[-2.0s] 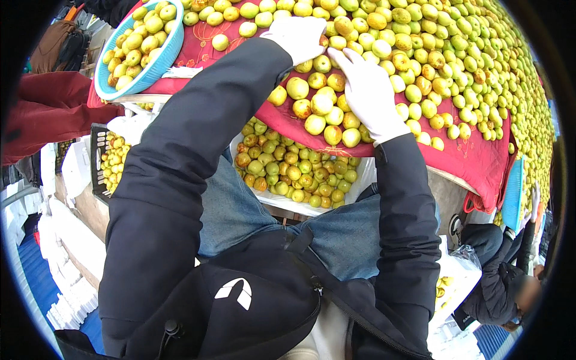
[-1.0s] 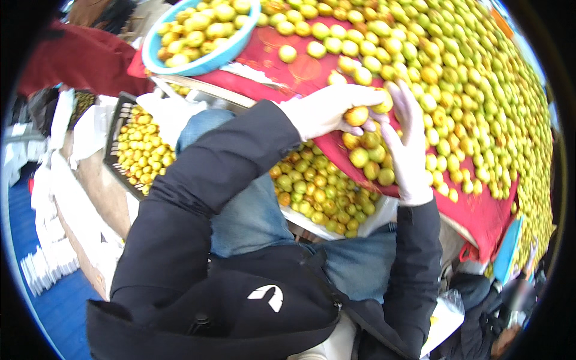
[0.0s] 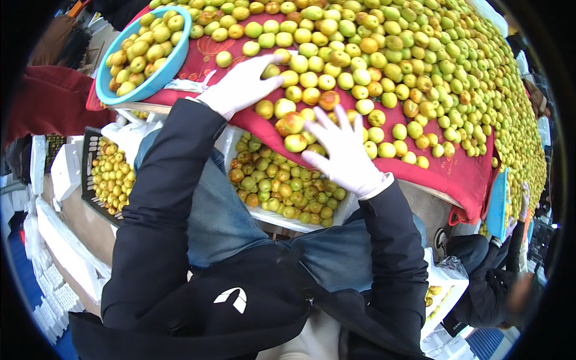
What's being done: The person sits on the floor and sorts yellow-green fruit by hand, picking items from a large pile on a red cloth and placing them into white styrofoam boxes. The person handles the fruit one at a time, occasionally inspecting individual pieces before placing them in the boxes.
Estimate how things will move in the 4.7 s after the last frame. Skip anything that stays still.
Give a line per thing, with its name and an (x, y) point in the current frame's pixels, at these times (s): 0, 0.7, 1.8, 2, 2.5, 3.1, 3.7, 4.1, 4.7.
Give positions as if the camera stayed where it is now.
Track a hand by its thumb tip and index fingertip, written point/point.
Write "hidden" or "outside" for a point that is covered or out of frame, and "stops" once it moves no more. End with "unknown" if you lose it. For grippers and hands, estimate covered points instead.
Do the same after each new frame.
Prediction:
cluster of yellow-green jujubes: (306, 117) (324, 131) (317, 149) (315, 150) (320, 173) hidden hidden hidden hidden
yellow-brown jujube: hidden hidden hidden hidden hidden (371, 93) (229, 82) (101, 164) hidden
pair of large yellow jujubes: hidden hidden hidden hidden hidden hidden (407, 103) (409, 96) (396, 94)
left hand: (284, 77)/(282, 56) (293, 91)/(285, 68) (321, 122)/(318, 118) (317, 130)/(313, 126) (301, 176)/(308, 164) (325, 98)/(339, 112) (226, 63)/(240, 80) (93, 158)/(102, 149) (109, 91)/(122, 70)
right hand: (305, 156)/(307, 120) (370, 137)/(378, 122) (343, 121)/(330, 110) (344, 125)/(325, 114) (341, 156)/(328, 142) (367, 98)/(373, 83) (403, 102)/(409, 94) (406, 89)/(406, 79) (405, 86)/(392, 81)

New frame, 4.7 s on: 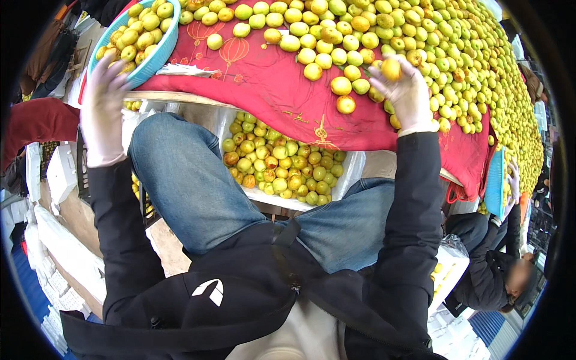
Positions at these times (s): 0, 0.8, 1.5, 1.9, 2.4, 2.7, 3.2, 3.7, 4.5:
pair of large yellow jujubes: (390, 69) (377, 93) (438, 272) hidden hidden hidden hidden hidden hidden
left hand: (100, 81)/(112, 60) (281, 76)/(287, 60) (277, 94)/(285, 74) (282, 99)/(293, 79) (293, 98)/(301, 80) (294, 98)/(303, 80) (296, 101)/(311, 80) (288, 106)/(292, 94) (297, 95)/(308, 79)
right hand: (398, 61)/(385, 57) (393, 68)/(351, 73) (436, 267)/(443, 268) (445, 247)/(459, 242) (402, 58)/(408, 48) (410, 26)/(424, 21) (313, 15)/outside (223, 32)/(224, 25) (377, 9)/(388, 7)

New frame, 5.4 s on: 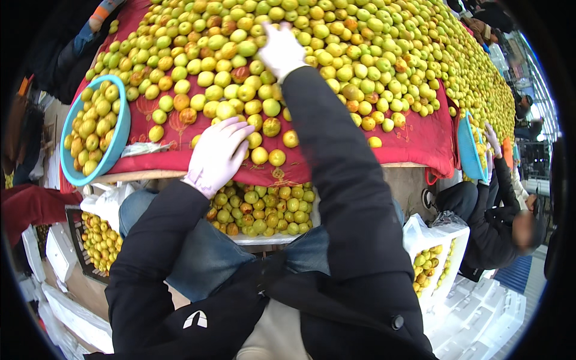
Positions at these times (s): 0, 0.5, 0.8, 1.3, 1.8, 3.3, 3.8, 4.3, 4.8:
red-blotched orange jujube: hidden hidden (398, 61) (410, 104) (310, 138) (274, 165) (264, 168) (319, 211) (361, 239)
handful of green and yellow jujubes: hidden hidden hidden (410, 129) (331, 148) (401, 79) (431, 215) (424, 260) hidden
left hand: (245, 143)/(251, 127) (235, 143)/(245, 122) (235, 143)/(245, 123) (232, 140)/(241, 121) (263, 135)/(283, 140) (273, 149)/(289, 162) (261, 150)/(280, 160) (310, 201)/(329, 194) (350, 226)/(369, 229)
right hand: (267, 45)/(269, 22) (238, 87)/(217, 76) (390, 59)/(400, 46) (421, 111)/(401, 86) (313, 151)/(304, 119) (430, 69)/(397, 57) (454, 221)/(434, 201) (420, 264)/(434, 254) (359, 269)/(381, 225)

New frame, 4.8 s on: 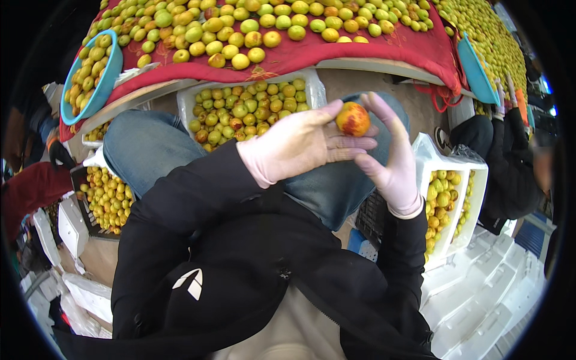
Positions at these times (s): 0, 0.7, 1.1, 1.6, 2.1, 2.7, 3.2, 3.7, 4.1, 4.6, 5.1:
red-blotched orange jujube: (353, 120) hidden hidden hidden (412, 144) hidden hidden hidden hidden hidden hidden
pair of yellow-green jujubes, one blemished: hidden hidden hidden hidden hidden hidden hidden outside outside (252, 10) (245, 34)
left hand: (333, 97)/(362, 113) (287, 148)/(296, 152) (292, 137)/(300, 140) (284, 140)/(289, 135) (257, 63)/(262, 45) (197, 19)/(193, 5) outside outside outside outside/(270, 0) (227, 22)/(257, 18)
right hand: (354, 155)/(373, 99) (263, 143)/(255, 124) (277, 130)/(271, 114) (289, 166)/(288, 149) (407, 156)/(417, 136) (415, 107)/(422, 78) (256, 60)/(246, 37) (261, 56)/(252, 36) (261, 48)/(253, 30) (251, 24)/outside (229, 45)/(228, 4)

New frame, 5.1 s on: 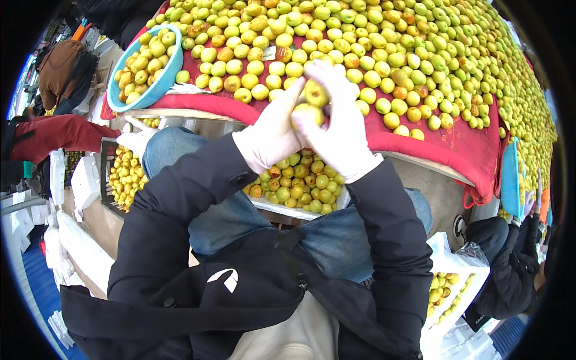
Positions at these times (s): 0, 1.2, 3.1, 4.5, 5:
pair of yellow-green jujubes, one blemished: (311, 104) (288, 176) (436, 306) hidden hidden
left hand: (298, 80)/(328, 85) (283, 178)/(293, 138) (222, 47)/(239, 38) (274, 67)/(272, 38) (322, 95)/(325, 67)
right hand: (293, 115)/(305, 69) (287, 170)/(272, 157) (432, 308)/(443, 302) (459, 313)/(466, 312) (399, 108)/(405, 87)

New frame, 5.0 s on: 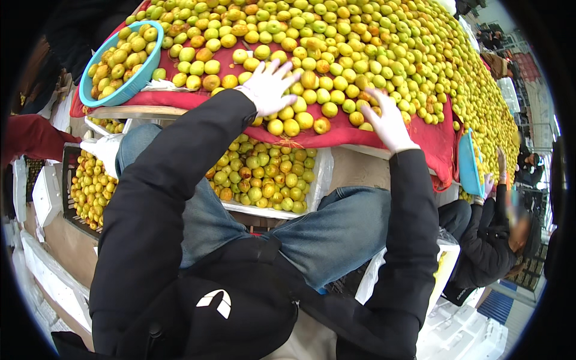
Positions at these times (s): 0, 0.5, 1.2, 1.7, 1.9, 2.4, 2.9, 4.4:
pair of brown-speckled yellow jujubes: hidden hidden (344, 66) (287, 49) (287, 51) (341, 114) (331, 115) (431, 275)
left hand: (293, 97)/(295, 72) (252, 89)/(256, 68) (270, 129)/(283, 102) (278, 130)/(287, 103) (278, 130)/(287, 104) (268, 99)/(275, 84) (268, 77)/(273, 63) (254, 70)/(261, 50)
right hand: (363, 108)/(368, 90) (318, 101)/(315, 90) (347, 67)/(340, 58) (289, 43)/(287, 43) (289, 47)/(286, 44) (354, 91)/(318, 95) (348, 94)/(313, 95) (428, 267)/(437, 272)

